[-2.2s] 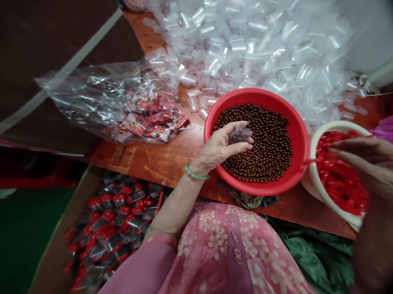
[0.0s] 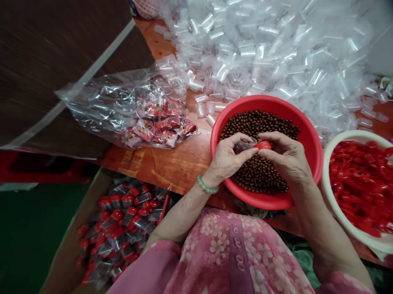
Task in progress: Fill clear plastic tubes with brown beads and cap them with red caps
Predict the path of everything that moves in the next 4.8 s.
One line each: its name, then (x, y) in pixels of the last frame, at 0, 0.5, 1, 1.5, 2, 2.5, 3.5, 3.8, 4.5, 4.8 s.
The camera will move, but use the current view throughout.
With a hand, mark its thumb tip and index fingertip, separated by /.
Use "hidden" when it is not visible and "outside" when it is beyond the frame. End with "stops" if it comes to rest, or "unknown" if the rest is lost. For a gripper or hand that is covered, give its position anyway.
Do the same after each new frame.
clear plastic tube: (244, 145) (248, 147) (248, 149) (250, 151) (250, 152) (244, 145) (241, 149) (239, 150) (240, 143) (249, 154)
red cap: (263, 146) (268, 138) (254, 141) (255, 144) (256, 144) (249, 137) (247, 136) (243, 138) (242, 131) (255, 148)
left hand: (262, 150)/(255, 147) (260, 152)/(257, 148) (260, 155)/(251, 156) (259, 159)/(253, 159) (260, 159)/(252, 160) (266, 148)/(256, 154) (243, 119)/(249, 150) unknown
right hand: (257, 152)/(260, 136) (263, 142)/(268, 127) (255, 147)/(250, 137) (255, 148)/(250, 141) (256, 149)/(252, 139) (241, 157)/(247, 123) (232, 162)/(239, 125) (232, 157)/(237, 128) (236, 164)/(241, 123) (276, 126)/(244, 127)

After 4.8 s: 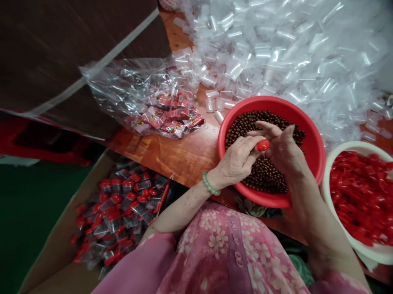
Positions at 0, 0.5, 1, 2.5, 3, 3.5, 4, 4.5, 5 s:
clear plastic tube: (255, 150) (262, 154) (265, 159) hidden hidden hidden hidden hidden hidden
red cap: (262, 145) (272, 154) (271, 159) hidden hidden hidden hidden hidden hidden
clear plastic tube: (219, 118) (219, 118) (219, 118) hidden (235, 137) (242, 138) (248, 139) (253, 141) (268, 144)
left hand: (259, 151)/(267, 142) (255, 152)/(261, 146) (261, 153)/(263, 150) (222, 120)/(225, 120) (237, 133)/(231, 122) (250, 137)/(253, 127) (239, 150)/(244, 140) (253, 152)/(256, 139) (270, 148)/(267, 152)
right hand: (287, 124)/(254, 124) (277, 118)/(243, 129) (257, 133)/(244, 144) (249, 144)/(247, 144) (240, 148)/(236, 134) (288, 134)/(283, 137) (254, 141)/(251, 143) (258, 151)/(258, 147) (262, 151)/(262, 136)

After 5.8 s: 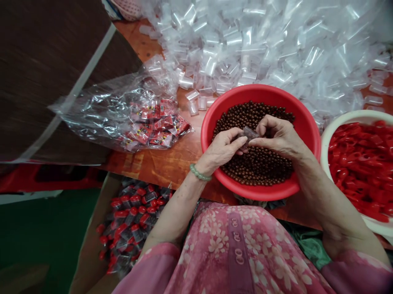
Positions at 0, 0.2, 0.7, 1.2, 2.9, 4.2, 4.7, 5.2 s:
red plastic basin of beads: (260, 142) (260, 142) (258, 150) (261, 146) stops
clear plastic tube: (248, 135) (245, 134) (235, 146) (233, 152) (254, 147) (244, 154) (245, 153) (245, 157)
red cap: hidden hidden hidden hidden outside (266, 151) (270, 148) (259, 150)
left hand: (251, 139)/(249, 141) (252, 143)/(250, 136) (242, 151)/(240, 146) (240, 157)/(242, 151) (262, 163)/(259, 143) (266, 158)/(257, 152) (259, 156)/(257, 148) (268, 164)/(262, 159)
right hand: (248, 144)/(263, 137) (258, 144)/(264, 143) (299, 112)/(306, 110) (316, 115)/(314, 109) (378, 161)/outside (269, 155)/(272, 150) (265, 152)/(269, 141) (256, 155)/(254, 144)

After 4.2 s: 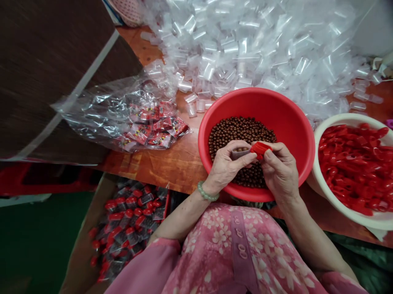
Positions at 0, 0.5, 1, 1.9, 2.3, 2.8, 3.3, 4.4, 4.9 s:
clear plastic tube: (240, 153) (241, 152) (241, 155) (237, 158) (235, 159) (237, 159) (234, 159) (151, 200) hidden
red cap: (260, 149) (264, 146) (254, 148) (240, 148) (234, 142) (238, 145) (236, 146) (154, 191) hidden
left hand: (261, 156)/(252, 151) (254, 154)/(253, 147) (262, 161)/(257, 157) (256, 163)/(245, 172) (240, 146)/(245, 157) (227, 129)/(253, 153) (229, 131)/(249, 150) (154, 183)/(171, 182) (184, 139)/(187, 138)
right hand: (263, 152)/(266, 149) (260, 150)/(263, 140) (251, 153)/(249, 142) (244, 152)/(231, 141) (228, 174)/(228, 132) (230, 167)/(230, 140) (228, 166)/(227, 139) (237, 165)/(231, 146) (240, 159)/(238, 152)

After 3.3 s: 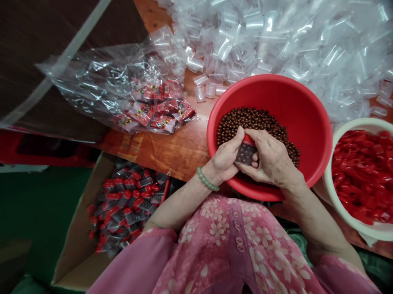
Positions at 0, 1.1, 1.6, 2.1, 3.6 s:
clear plastic tube: (246, 154) (154, 188) hidden hidden hidden
red cap: (249, 140) (158, 179) hidden hidden hidden
left hand: (243, 123)/(264, 146) (158, 170)/(176, 171) (191, 125)/(195, 124) (212, 100)/(213, 94) (237, 127)/(239, 112)
right hand: (238, 160)/(241, 131) (247, 161)/(244, 140) (248, 153)/(247, 146) (249, 153)/(247, 149) (250, 142)/(243, 144)

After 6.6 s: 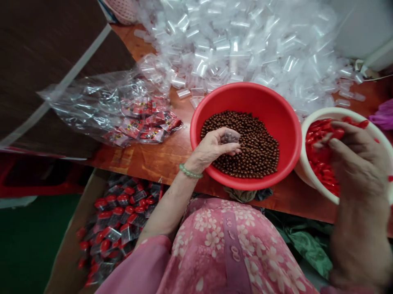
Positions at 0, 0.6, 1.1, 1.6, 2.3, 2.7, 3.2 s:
clear plastic tube: (230, 139) (233, 153) (241, 162) (239, 160) (244, 163) stops
red cap: (336, 134) (253, 156) (255, 160) (251, 157) (257, 152) (252, 153) (252, 155)
left hand: (244, 147)/(239, 137) (254, 159)/(238, 150) (252, 167)/(247, 162) (247, 167)/(243, 160) (254, 170)/(252, 162) (256, 169)/(252, 167) (258, 167)/(251, 169)
right hand: (323, 140)/(328, 127) (262, 159)/(258, 154) (254, 161)/(250, 148) (249, 162)/(246, 155) (257, 158)/(257, 143) (255, 158)/(249, 147) (242, 178)/(243, 148)

